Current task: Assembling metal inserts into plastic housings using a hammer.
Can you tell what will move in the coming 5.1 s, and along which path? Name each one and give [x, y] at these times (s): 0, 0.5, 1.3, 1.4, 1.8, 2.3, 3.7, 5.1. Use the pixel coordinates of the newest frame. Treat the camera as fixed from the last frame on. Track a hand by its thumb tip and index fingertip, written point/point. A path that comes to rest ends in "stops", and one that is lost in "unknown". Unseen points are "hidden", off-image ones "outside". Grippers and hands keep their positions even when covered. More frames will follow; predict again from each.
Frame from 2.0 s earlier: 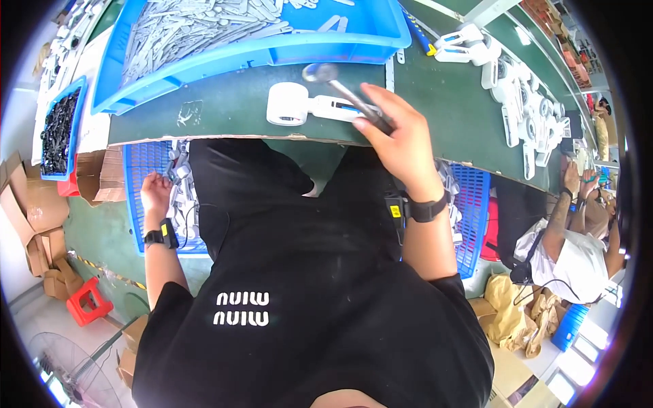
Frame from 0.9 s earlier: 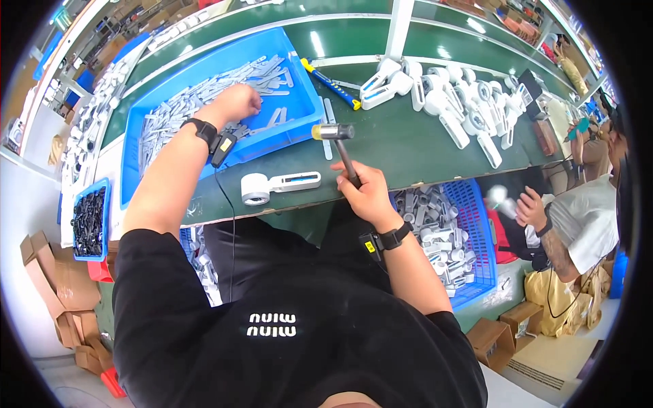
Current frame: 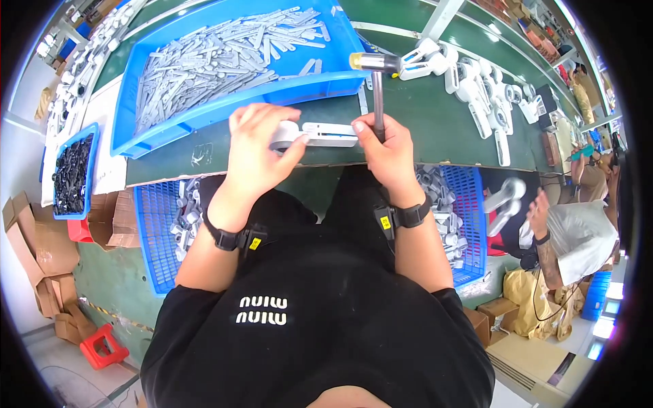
mallet with yellow and black head: [377, 97] [363, 99] [353, 108] [351, 108] [362, 101] [385, 149] [359, 148] [407, 113]
white plastic housing with round head: [311, 134] [312, 136] [319, 136] [323, 136] [320, 135] [314, 134] [316, 133] [329, 127]
flat gray insert strip: [329, 131] [329, 134] [333, 134] [336, 135] [342, 134] [340, 134] [329, 133] [313, 132]
left hand: [301, 138]/[296, 119] [315, 142]/[311, 116] [322, 139]/[315, 132] [326, 139]/[321, 131] [329, 141]/[328, 133] [326, 141]/[327, 137] [324, 139]/[324, 107] [311, 142]/[306, 134]
right hand: [354, 125]/[352, 128] [355, 128]/[358, 130] [353, 130]/[357, 132] [352, 130]/[355, 131] [365, 128]/[365, 114] [404, 186]/[398, 153] [382, 184]/[377, 152] [391, 161]/[392, 126]

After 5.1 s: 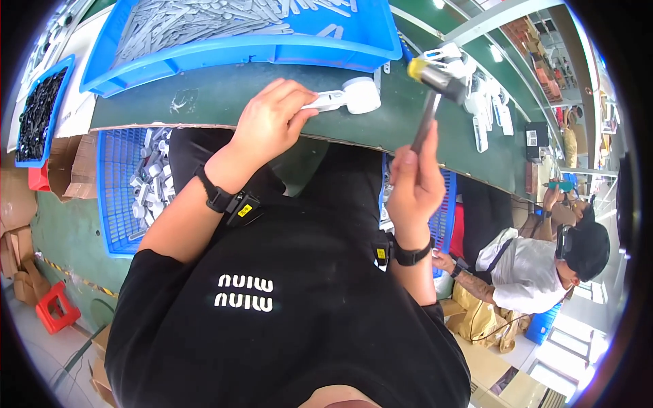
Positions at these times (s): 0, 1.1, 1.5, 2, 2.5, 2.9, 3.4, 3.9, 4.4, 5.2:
mallet with yellow and black head: [428, 110] [313, 119] [353, 110] [418, 111] [408, 95] [417, 95] [413, 100] [408, 98] [411, 103] [406, 97]
white plastic housing with round head: [335, 99] [335, 98] [333, 99] [336, 99] [301, 90] [291, 105] [310, 106] [309, 107] [309, 107] [318, 107]
flat gray insert strip: hidden hidden hidden hidden hidden hidden hidden hidden outside [339, 112]
left hand: [314, 111]/[312, 101] [311, 109]/[295, 65] [314, 111]/[294, 70] [315, 113]/[313, 95] [294, 95]/[287, 78] [336, 119]/[341, 102] [357, 129]/[371, 98] [277, 12]/[264, 8] outside [324, 117]/[335, 86]
right hand: [397, 152]/[409, 118] [340, 154]/[334, 122] [362, 152]/[363, 120] [398, 150]/[403, 126] [411, 130]/[415, 104] [412, 122]/[414, 99] [407, 129]/[410, 104] [406, 126]/[402, 105] [401, 128]/[398, 111] [371, 121]/[367, 119]

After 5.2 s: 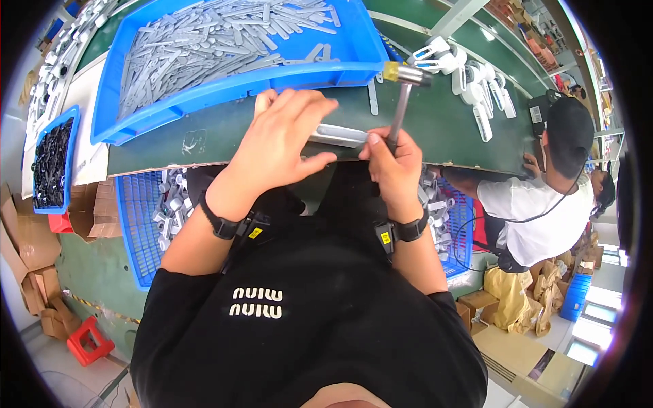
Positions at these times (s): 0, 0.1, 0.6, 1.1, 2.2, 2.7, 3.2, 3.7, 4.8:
mallet with yellow and black head: [401, 105] [407, 99] [380, 90] [365, 94] [359, 93] [424, 121] [376, 147] [418, 147] [404, 114]
white plastic housing with round head: [318, 131] [322, 130] [316, 129] [316, 128] [316, 126] [314, 127] [315, 127] [315, 127] [326, 112]
flat gray insert strip: [339, 133] [345, 130] [335, 128] [336, 127] [344, 127] [348, 127] [345, 127] [348, 128] [314, 121]
left hand: [326, 140]/[330, 110] [323, 140]/[323, 108] [325, 136]/[319, 116] [326, 136]/[314, 128] [337, 136]/[335, 129] [334, 136]/[336, 129] [335, 136]/[336, 130] [326, 135]/[339, 119] [316, 130]/[311, 117]
right hand: [371, 135]/[368, 133] [374, 130]/[371, 130] [362, 124]/[362, 128] [356, 124]/[357, 120] [353, 125]/[349, 126] [412, 169]/[422, 132] [395, 189]/[394, 158] [410, 191]/[416, 158] [396, 167]/[400, 129]

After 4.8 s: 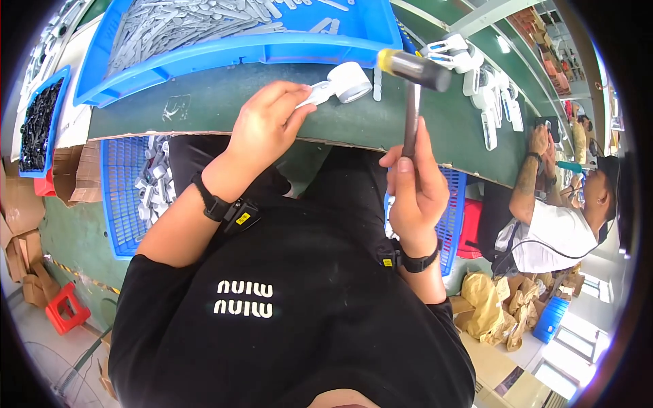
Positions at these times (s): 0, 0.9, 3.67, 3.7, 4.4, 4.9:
mallet with yellow and black head: [412, 104] [383, 97] [407, 103] [432, 106] [501, 139] [494, 131]
white plastic housing with round head: [326, 90] [326, 91] [321, 92] [325, 89] [113, 205] hidden
white plastic housing with round head: [487, 117] [487, 117] [487, 117] [487, 117] [486, 116] [440, 116]
left hand: [312, 108]/[308, 93] [314, 107]/[304, 90] [295, 110]/[287, 82] [294, 111]/[290, 87] [95, 215]/[97, 215] [106, 186]/[112, 194]
right hand: [394, 161]/[406, 120] [384, 154]/[390, 114] [397, 149]/[402, 119] [413, 144]/[417, 118] [490, 142]/[489, 147] [479, 146]/[469, 140]

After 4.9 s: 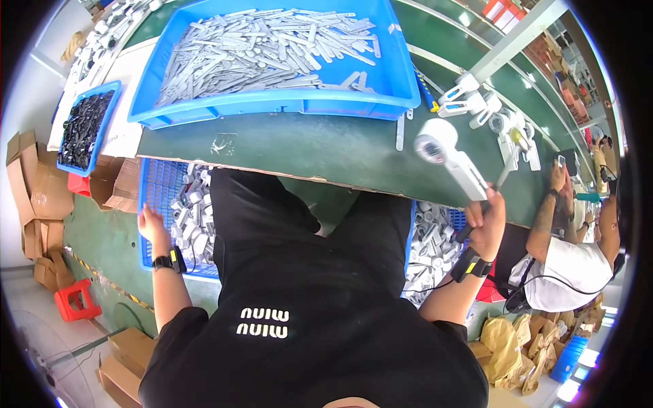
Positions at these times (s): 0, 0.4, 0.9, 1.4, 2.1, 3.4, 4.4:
mallet with yellow and black head: [505, 171] [402, 128] [427, 139] [427, 150] [412, 138] [424, 130] [408, 128]
white plastic housing with round head: [455, 161] [356, 149] [355, 149] [355, 149] [356, 150] [360, 148] [366, 152]
flat gray insert strip: hidden hidden hidden hidden [296, 39] [376, 154] [381, 157]
left hand: [143, 202]/[148, 210] [217, 52]/[219, 47] [253, 58]/[259, 52] [264, 63]/[276, 59] [293, 49]/[295, 45] [366, 157]/[369, 137] [368, 157]/[371, 147]
right hand: [492, 187]/[483, 182] [403, 159]/[397, 163] [410, 168]/[405, 153] [409, 176]/[405, 157] [398, 173]/[400, 157] [399, 158]/[398, 161] [393, 154]/[395, 159]

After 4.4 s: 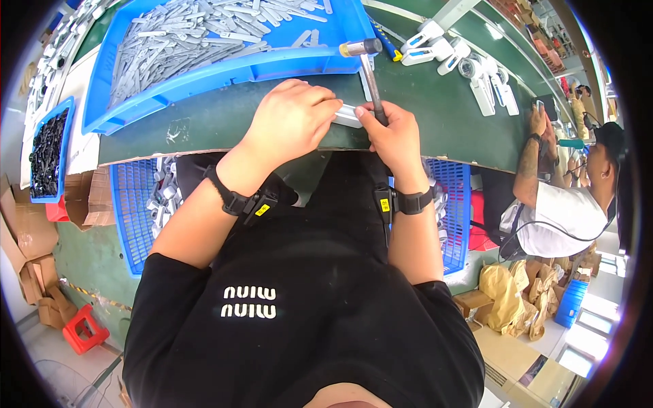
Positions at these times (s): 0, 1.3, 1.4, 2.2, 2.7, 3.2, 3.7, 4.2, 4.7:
mallet with yellow and black head: [370, 80] [423, 134] [393, 129] [397, 128] [377, 122] [381, 113] [363, 120] [406, 110] [377, 112]
flat gray insert strip: [345, 113] [350, 113] [350, 113] [347, 131] [316, 110] stops
left hand: [331, 115]/[333, 105] [329, 115]/[331, 111] [330, 114]/[332, 111] [324, 126]/[346, 119] [312, 120]/[309, 106] [313, 124]/[308, 112] stops
right hand: [358, 109]/[361, 115] [409, 175]/[417, 141] [400, 174]/[402, 139] [405, 168]/[409, 135] [385, 164]/[386, 134] [387, 157]/[393, 127] [386, 149]/[389, 121] [378, 149]/[382, 117] [383, 155]/[390, 123]

